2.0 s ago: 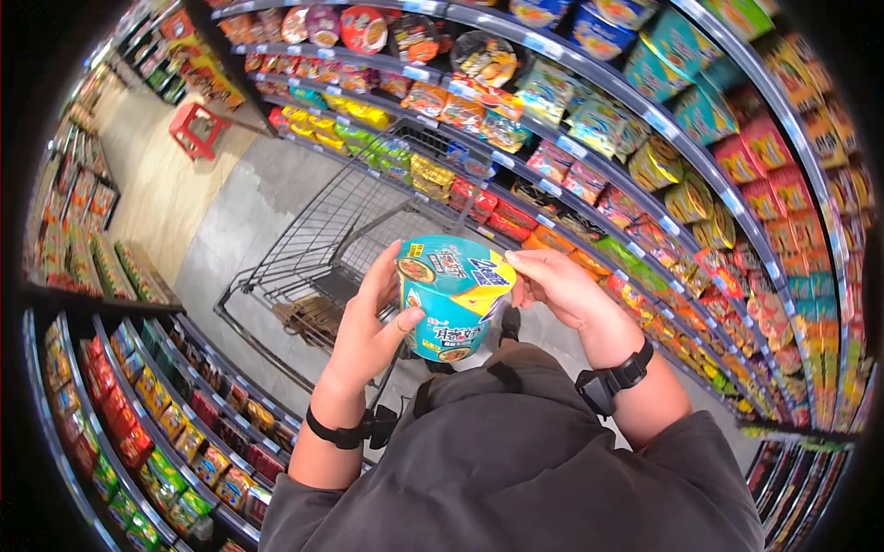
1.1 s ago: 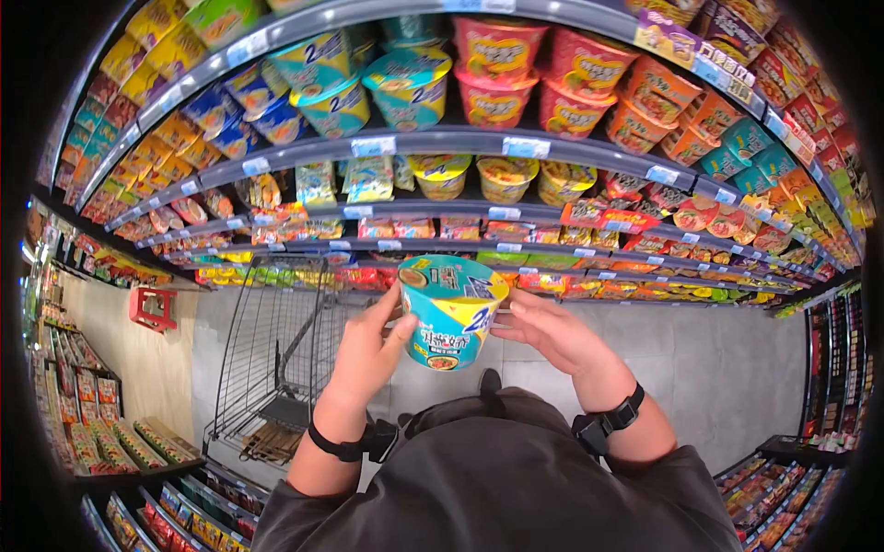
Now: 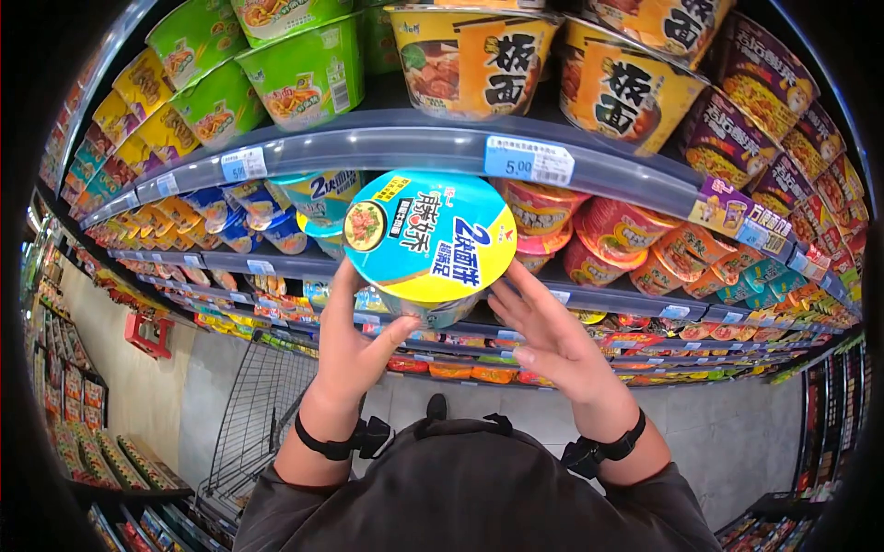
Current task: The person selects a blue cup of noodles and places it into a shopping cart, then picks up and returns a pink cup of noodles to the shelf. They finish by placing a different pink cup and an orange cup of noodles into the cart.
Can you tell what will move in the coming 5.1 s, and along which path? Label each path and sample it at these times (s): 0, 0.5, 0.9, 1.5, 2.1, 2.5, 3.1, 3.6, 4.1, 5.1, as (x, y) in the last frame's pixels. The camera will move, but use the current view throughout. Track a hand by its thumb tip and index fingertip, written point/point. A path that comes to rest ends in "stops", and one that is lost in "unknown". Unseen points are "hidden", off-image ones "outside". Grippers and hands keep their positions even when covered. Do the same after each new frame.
teal and yellow noodle cup: (430, 246) (417, 210) (419, 208) (420, 207) (432, 197) stops
wire shopping cart: (262, 414) (262, 414) (262, 414) (262, 414) (262, 414) (279, 460) (275, 459) (278, 456) (300, 467) (363, 470)
left hand: (416, 322)/(364, 248) (407, 249)/(374, 194) (406, 231)/(365, 174) (406, 232)/(375, 173) (354, 363)/(353, 334) (328, 486)/(312, 472) (322, 516)/(307, 505) (319, 506)/(311, 493) (341, 527)/(336, 515) (423, 542)/(421, 531)
right hand: (515, 355)/(508, 256) (479, 283)/(479, 206) (469, 280)/(474, 209) (462, 270)/(476, 199) (540, 358)/(517, 317) (581, 431)/(558, 414) (566, 520)/(549, 503) outside outside (694, 549)/(688, 540)

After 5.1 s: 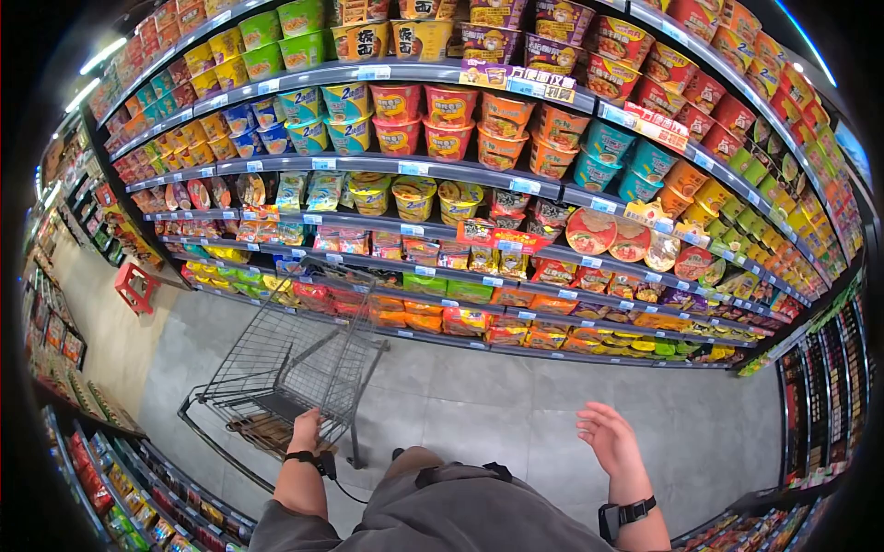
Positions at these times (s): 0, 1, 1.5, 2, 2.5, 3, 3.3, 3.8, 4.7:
wire shopping cart: (290, 366) (310, 365) (315, 366) (310, 381) stops
pink noodle cup: (450, 106) (450, 106) (450, 106) (450, 106) (450, 106) (450, 106) (449, 111) (448, 109) (454, 187)
left hand: (319, 415)/(320, 408) (351, 406)/(359, 402) (367, 414)/(354, 411) (364, 356)/(356, 347) (403, 223)/(399, 209) (421, 128)/(416, 107) (427, 120)/(422, 99) (428, 120)/(420, 100) (444, 237)/(420, 209)
right hand: (601, 416)/(590, 404) (522, 328)/(508, 324) (559, 283)/(544, 281) (583, 250)/(568, 247) (575, 220)/(558, 212) (498, 149)/(481, 131) (476, 133)/(466, 112) (482, 133)/(467, 114) (519, 199)/(486, 192)

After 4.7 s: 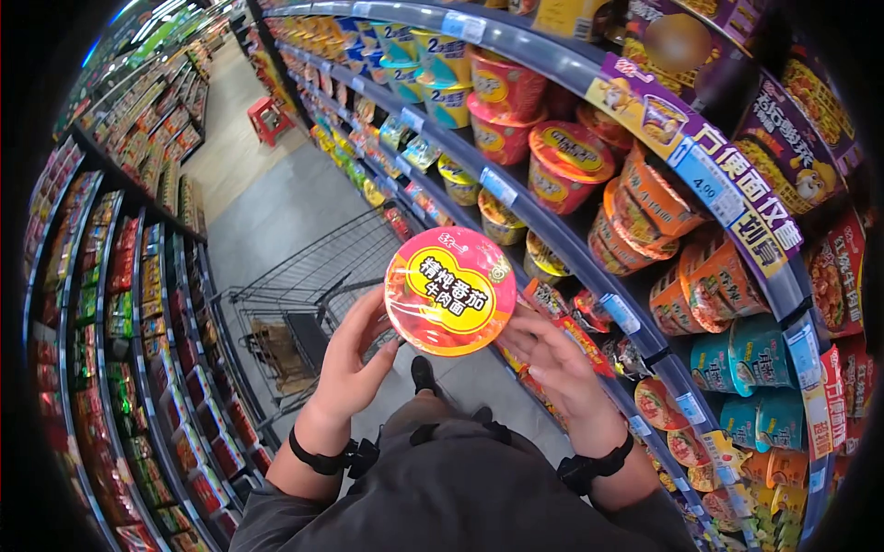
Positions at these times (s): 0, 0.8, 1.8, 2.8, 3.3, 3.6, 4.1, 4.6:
pink noodle cup: (450, 291) (226, 336) (243, 322) (351, 348) stops
left hand: (393, 348)/(390, 290) (220, 389)/(206, 347) (233, 350)/(230, 325) (345, 355)/(345, 359) (345, 358)/(349, 357) (305, 332)/(308, 327) (240, 359)/(242, 347) (263, 355)/(269, 341)
right hand: (532, 376)/(507, 321) (269, 374)/(262, 335) (264, 310)/(268, 303) (353, 339)/(358, 339) (363, 342)/(369, 341) (358, 312)/(360, 314) (372, 317)/(367, 315) (428, 374)/(424, 363)

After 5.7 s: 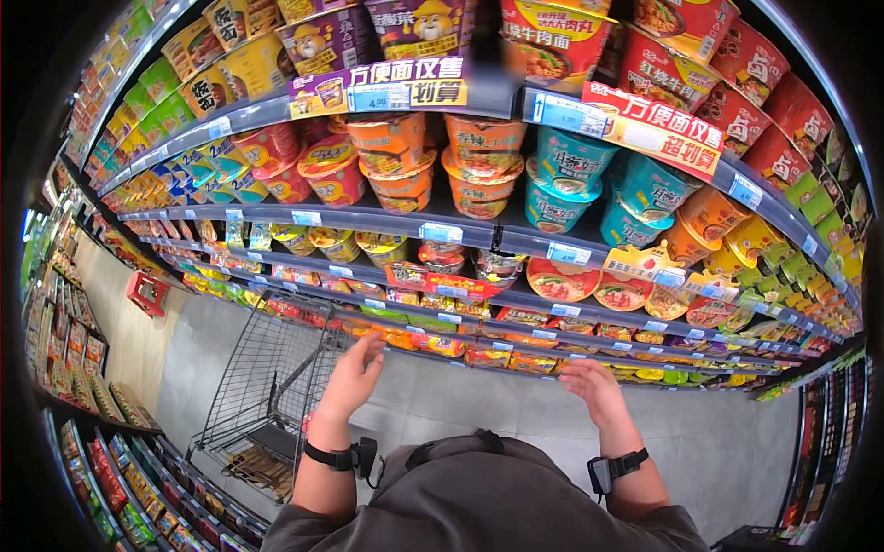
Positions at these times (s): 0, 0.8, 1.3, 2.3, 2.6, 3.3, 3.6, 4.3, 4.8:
orange noodle cup: (388, 141) (388, 141) (386, 152) (374, 166) (384, 240) (328, 389) (235, 481) (215, 507) (208, 455)
left hand: (380, 361)/(378, 334) (342, 251)/(339, 217) (340, 156)/(337, 129) (323, 222)/(316, 173) (342, 308)/(330, 249) (310, 460)/(287, 409) (245, 529)/(219, 495) (233, 547)/(209, 521) (207, 483)/(203, 467)
right hand: (582, 369)/(573, 362) (502, 267)/(480, 240) (424, 192)/(425, 143) (432, 210)/(425, 157) (462, 280)/(439, 223) (391, 407)/(368, 352) (271, 495)/(252, 452) (227, 512)/(222, 483) (215, 448)/(217, 433)

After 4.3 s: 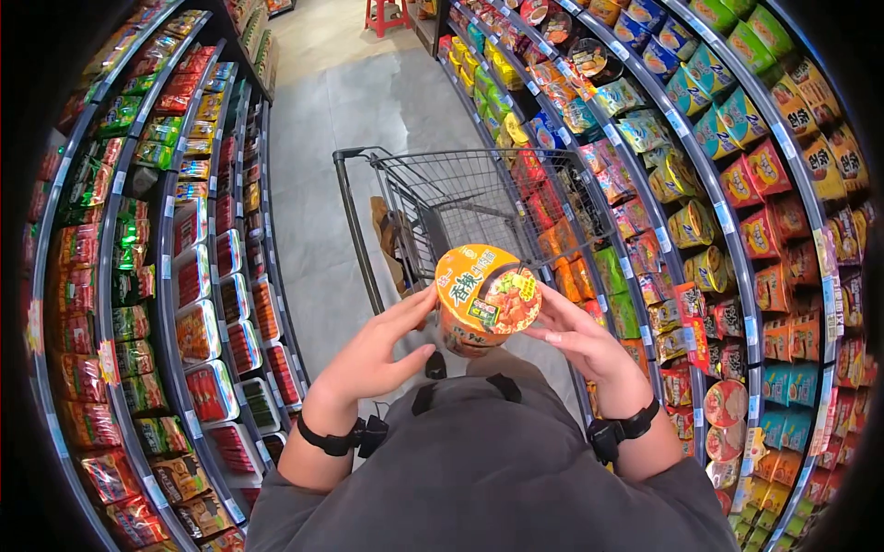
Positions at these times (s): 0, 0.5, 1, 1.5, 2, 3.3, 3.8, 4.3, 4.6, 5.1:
orange noodle cup: (486, 293) (481, 219) (478, 258) (477, 275) (479, 269) stops
left hand: (424, 351)/(439, 292) (441, 233)/(440, 209) (468, 245)/(459, 247) (472, 263)/(460, 265) (472, 264)/(457, 261) (373, 267)/(375, 254) (425, 278)/(431, 266) (562, 306)/(566, 294) (638, 341)/(646, 332) (693, 386)/(700, 376)
right hand: (549, 337)/(526, 281) (529, 231)/(510, 210) (496, 241)/(489, 238) (486, 262)/(481, 262) (488, 254)/(482, 249) (550, 278)/(538, 273) (597, 337)/(587, 329) (653, 415)/(648, 407) (660, 468)/(659, 460) (683, 488)/(682, 479)

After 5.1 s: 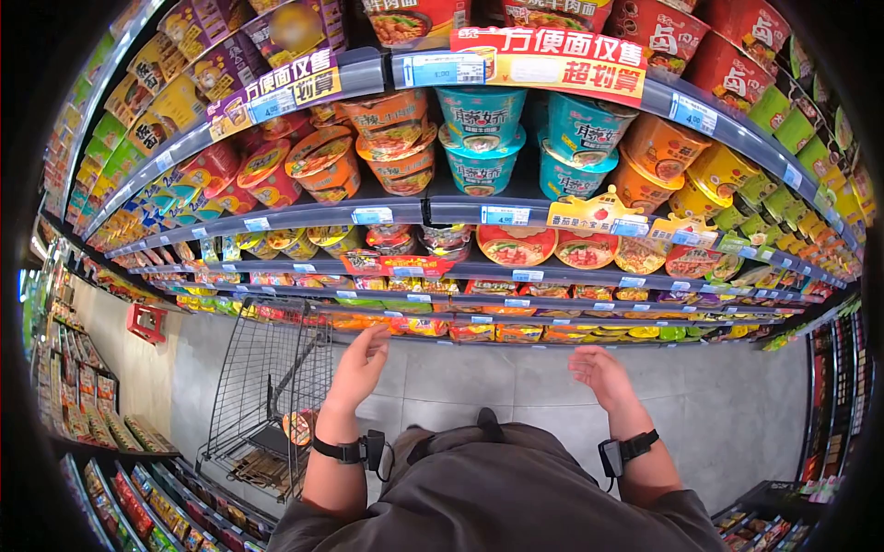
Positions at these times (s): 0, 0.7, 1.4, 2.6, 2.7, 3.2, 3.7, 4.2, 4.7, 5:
orange noodle cup: (388, 121) (388, 121) (384, 145) (404, 297) (403, 312) (335, 378) (243, 457) (235, 483) (230, 459) (242, 442)
left hand: (385, 349)/(386, 328) (327, 189)/(326, 158) (349, 150)/(358, 135) (375, 358)/(350, 303) (377, 373)/(353, 322) (323, 443)/(295, 399) (248, 496)/(227, 468) (243, 519)/(229, 497) (231, 489)/(224, 469) (243, 462)/(240, 450)
right hand: (589, 357)/(578, 350) (480, 229)/(461, 202) (408, 161)/(434, 106) (481, 331)/(459, 263) (478, 344)/(455, 278) (387, 390)/(365, 339) (265, 467)/(250, 433) (241, 481)/(236, 459) (228, 445)/(231, 437) (235, 429)/(244, 426)

